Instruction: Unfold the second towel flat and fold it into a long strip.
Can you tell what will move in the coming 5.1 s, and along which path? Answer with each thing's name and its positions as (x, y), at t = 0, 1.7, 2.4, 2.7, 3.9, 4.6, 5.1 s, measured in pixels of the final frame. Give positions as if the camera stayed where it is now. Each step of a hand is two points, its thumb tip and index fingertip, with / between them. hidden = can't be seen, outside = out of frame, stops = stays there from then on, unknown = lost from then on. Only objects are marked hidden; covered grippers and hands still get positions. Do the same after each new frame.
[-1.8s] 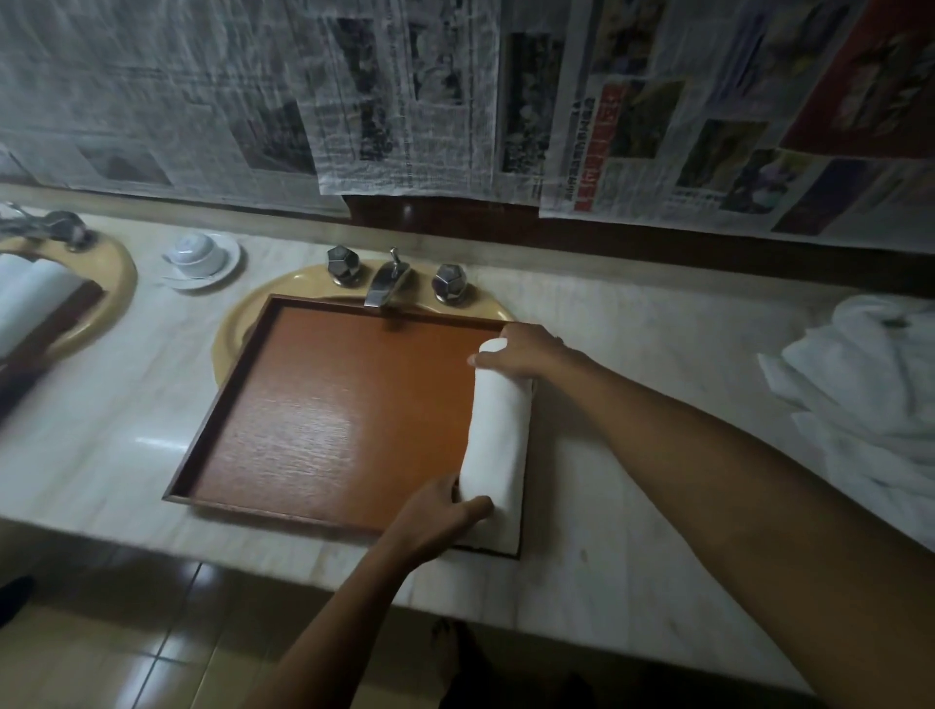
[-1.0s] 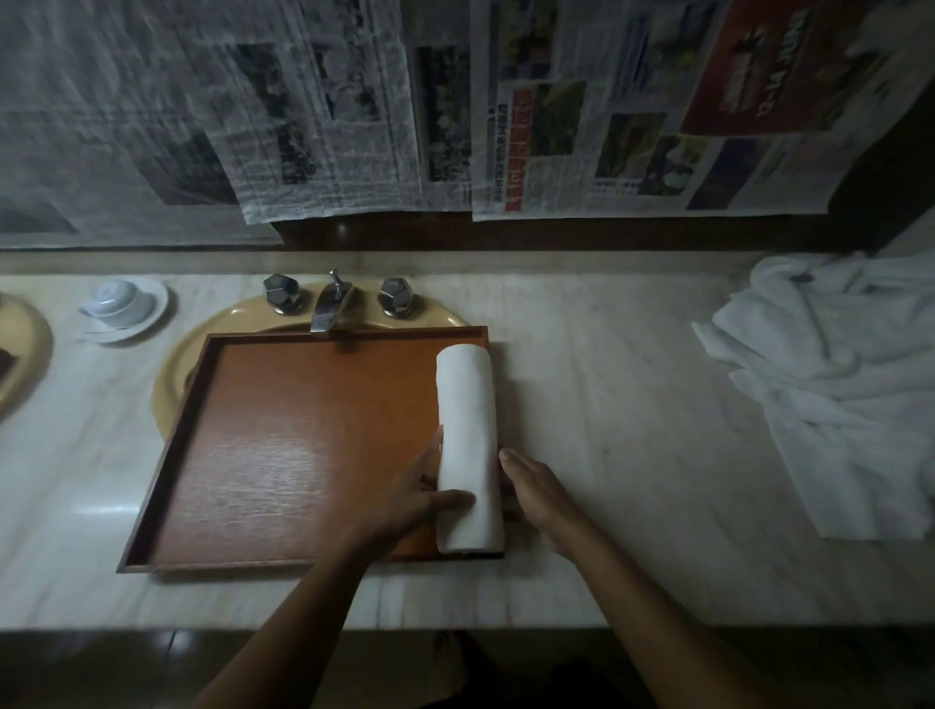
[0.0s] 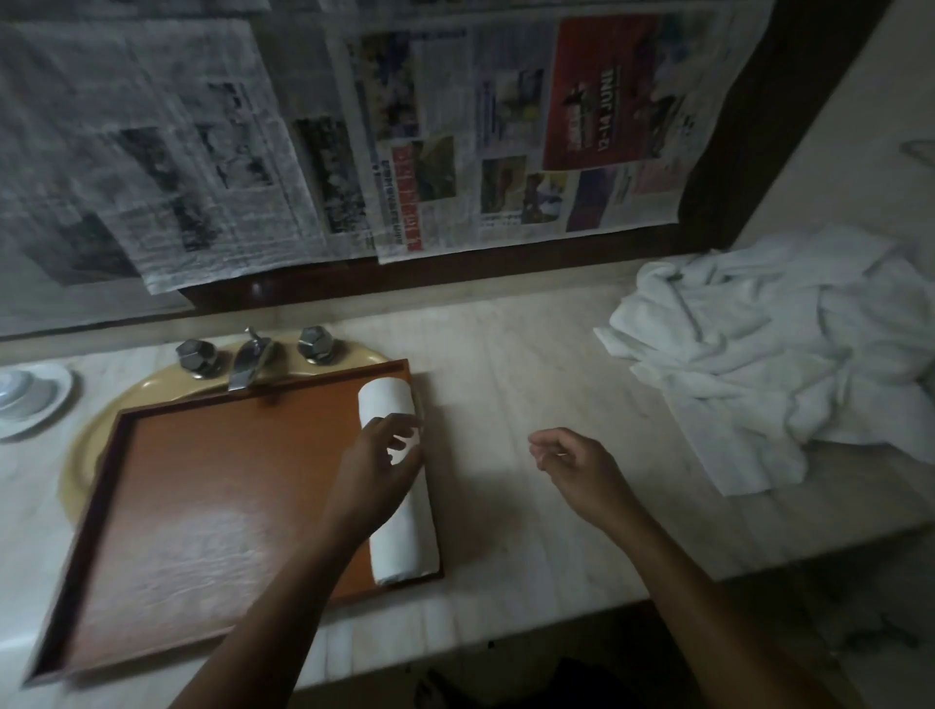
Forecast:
white hand towel: hidden (748, 354) (716, 580) outside (596, 683) (619, 652) (619, 675)
left hand: (421, 448)/(424, 427) (752, 317)/(741, 319) unknown
right hand: (537, 453)/(527, 448) (829, 345)/(842, 278) unknown

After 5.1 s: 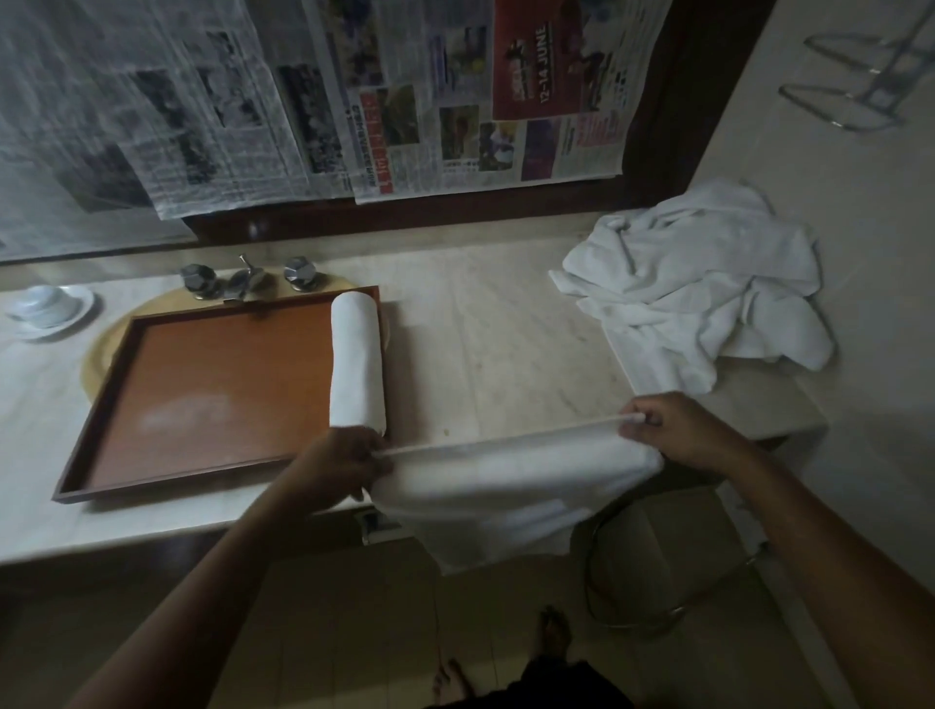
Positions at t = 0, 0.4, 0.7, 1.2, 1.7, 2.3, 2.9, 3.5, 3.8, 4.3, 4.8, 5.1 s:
white hand towel: (508, 490) (533, 457) (523, 380) (499, 352) (494, 346) (498, 350) (502, 372) (505, 369) (503, 367) stops
left hand: (386, 463)/(386, 461) (413, 383)/(403, 385) (416, 262)/(414, 264) (413, 231)/(409, 234) (472, 266)/(463, 250) (470, 299)/(466, 279) (442, 333)/(431, 313) (467, 395)/(451, 367) (479, 429)/(465, 398) (490, 415)/(479, 397) (565, 339)/(555, 327) (581, 345)/(568, 335)
right hand: (618, 430)/(626, 434) (626, 344)/(632, 351) (588, 237)/(598, 251) (544, 226)/(551, 234) (480, 271)/(481, 257) (511, 294)/(510, 278) (553, 322)/(555, 305) (562, 369)/(567, 343) (555, 410)/(556, 382) (573, 377)/(568, 366) (550, 257)/(549, 253) (536, 252)/(542, 248)

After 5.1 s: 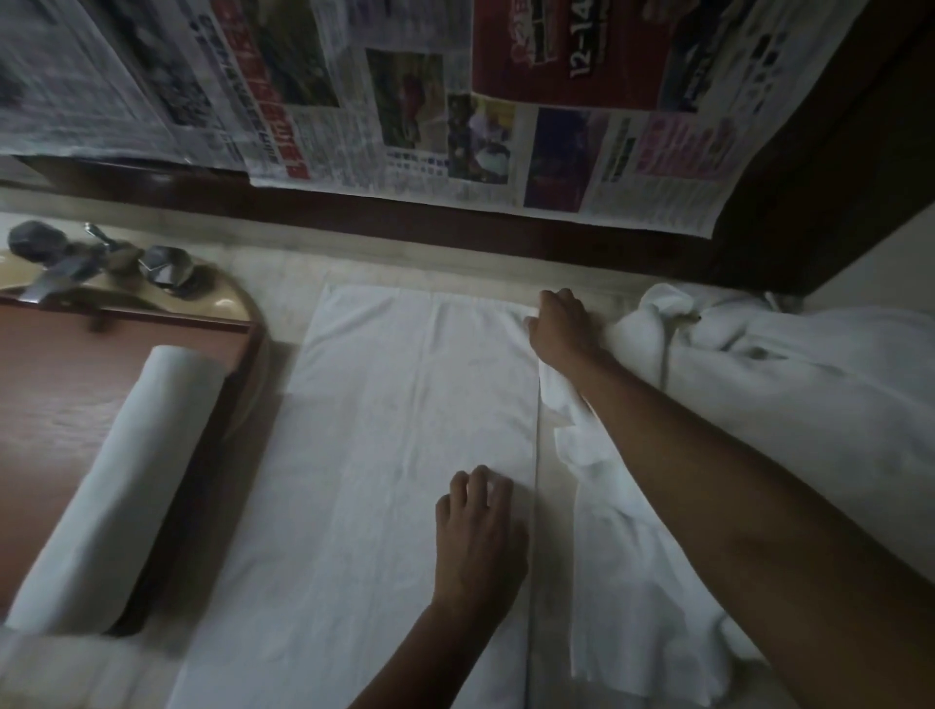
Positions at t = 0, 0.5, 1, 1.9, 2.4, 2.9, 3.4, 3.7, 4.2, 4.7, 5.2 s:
white hand towel: (392, 497) (408, 491) (400, 475) (375, 455) (380, 455) (383, 452) (380, 459) (374, 460) (385, 448) (382, 451) (377, 466)
left hand: (521, 523)/(512, 493) (547, 518)/(528, 507) (453, 453)/(456, 480) (301, 464)/(295, 475) (307, 476)/(293, 484) (306, 472)/(293, 478) (306, 465)/(301, 476) (287, 462)/(278, 480) (332, 361)/(328, 375) (325, 362)/(319, 366) (296, 518)/(272, 540)
right hand: (529, 316)/(545, 308) (555, 291)/(554, 285) (488, 258)/(483, 259) (365, 283)/(376, 288) (378, 293)/(384, 297) (443, 309)/(456, 306) (361, 361)/(358, 332) (359, 357)/(358, 330) (452, 300)/(458, 300) (343, 356)/(343, 332) (352, 352)/(344, 328)

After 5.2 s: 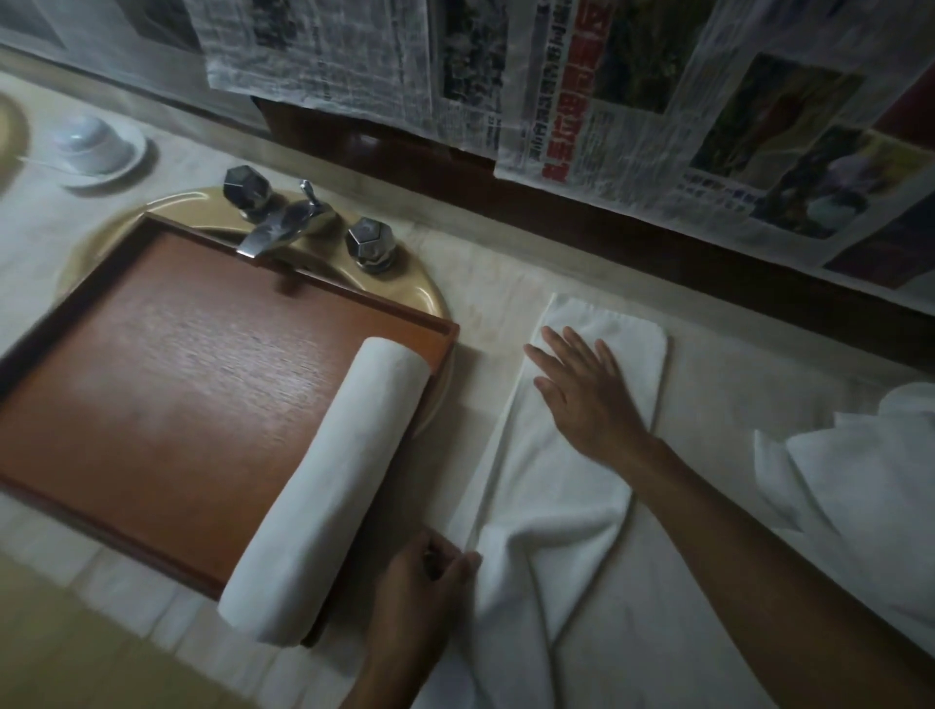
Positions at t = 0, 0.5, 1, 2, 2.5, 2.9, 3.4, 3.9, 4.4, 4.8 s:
white hand towel: (545, 509) (526, 513) (521, 529) (507, 564) (507, 542) (497, 556) (502, 586) (493, 568) (507, 548) (521, 568)
left hand: (477, 558)/(452, 577) (467, 545)/(451, 574) (438, 587)/(411, 633) (407, 656)/(426, 673) (388, 636)/(373, 630) (397, 657)/(369, 630) outside outside (383, 656)/(375, 660) (412, 656)/(393, 676)
right hand: (543, 378)/(532, 346) (521, 455)/(513, 429) (525, 454)/(516, 425) (503, 510)/(486, 471) (499, 488)/(493, 445) (478, 506)/(475, 452) (473, 543)/(461, 487) (472, 545)/(462, 490) (505, 656)/(519, 675) (539, 667)/(544, 705)

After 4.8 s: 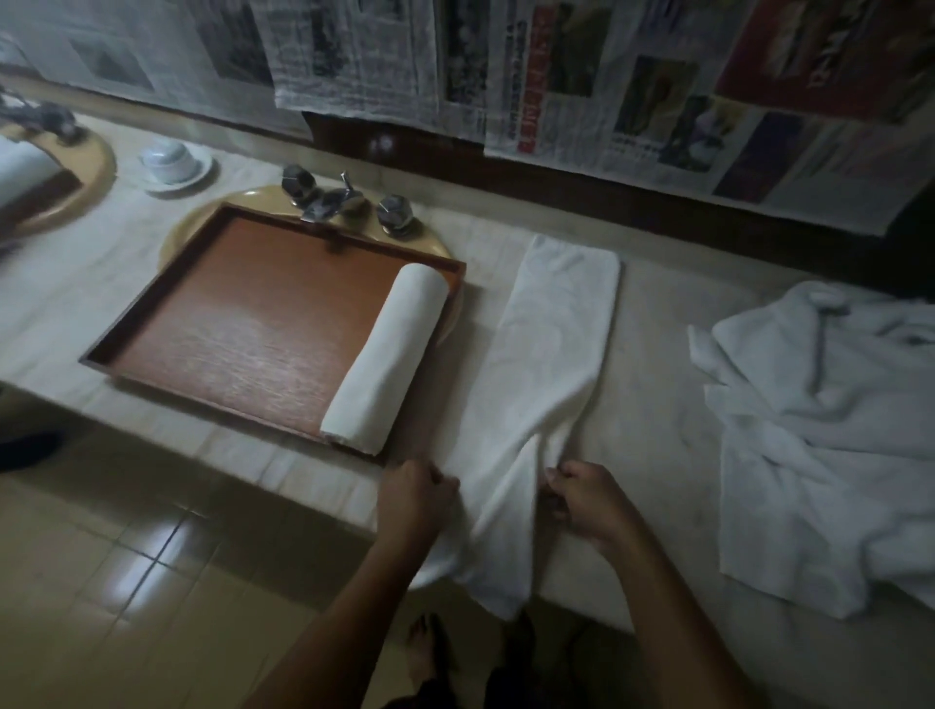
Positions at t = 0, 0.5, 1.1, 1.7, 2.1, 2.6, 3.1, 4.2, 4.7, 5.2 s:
white hand towel: (526, 409) (527, 422) (532, 427) (531, 425) (536, 416) (544, 394) (532, 399) (539, 391) (520, 408) (526, 407)
left hand: (453, 475)/(440, 489) (459, 491)/(447, 494) (462, 485)/(451, 491) (482, 416)/(476, 426) (494, 367)/(494, 368) (480, 422)/(477, 417) (463, 410)/(462, 418) (461, 442)/(453, 445) (393, 556)/(400, 560) (416, 522)/(421, 501)
right hand: (544, 479)/(549, 495) (541, 536)/(557, 539) (555, 518)/(576, 527) (583, 440)/(589, 447) (568, 360)/(579, 337) (527, 317)/(516, 296) (509, 375)/(498, 361) (496, 422)/(486, 409) (494, 417)/(486, 404) (516, 406)/(509, 394)

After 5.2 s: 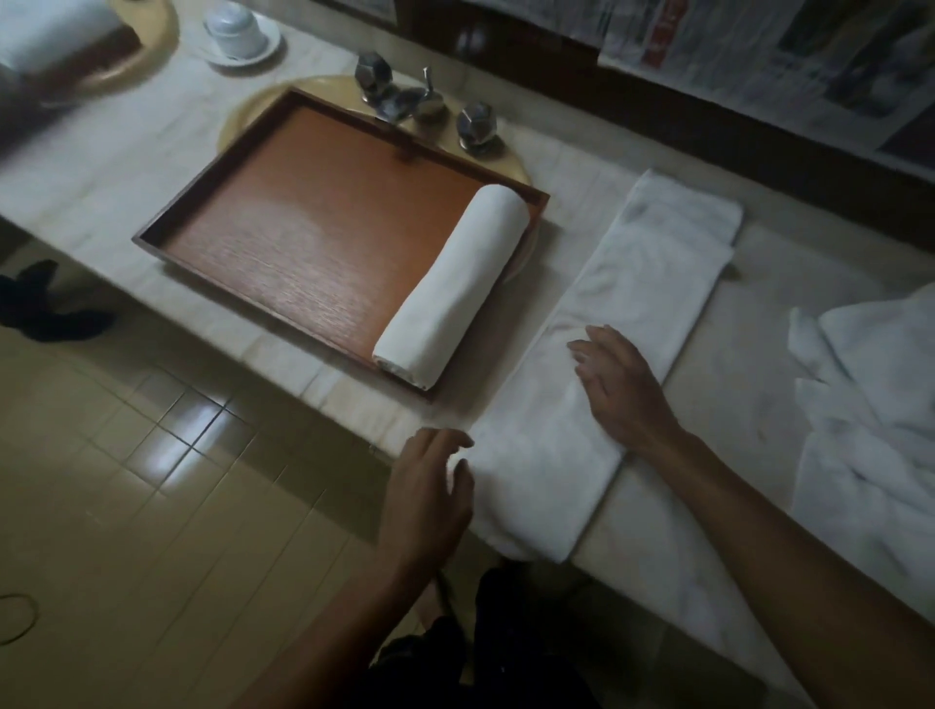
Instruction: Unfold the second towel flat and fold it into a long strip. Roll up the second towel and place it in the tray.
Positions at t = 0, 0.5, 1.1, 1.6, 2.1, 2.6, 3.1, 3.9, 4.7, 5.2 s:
white hand towel: (599, 365) (605, 356) (613, 348) (628, 336) (624, 333) (623, 337) (617, 351) (622, 363) (624, 355) (624, 353)
left hand: (463, 464)/(472, 444) (586, 407)/(587, 362) (592, 410)/(596, 361) (613, 457)/(612, 390) (614, 458)/(616, 388) (564, 419)/(584, 379) (487, 510)/(529, 492) (497, 480)/(501, 468) (468, 501)/(506, 502) (504, 481)/(519, 477)
right hand: (584, 363)/(575, 348) (595, 325)/(585, 290) (600, 314)/(597, 278) (596, 323)/(583, 288) (635, 284)/(641, 255) (624, 481)/(651, 454) (559, 549)/(576, 502) (593, 523)/(603, 528) (565, 540)/(555, 513) (579, 532)/(560, 500)

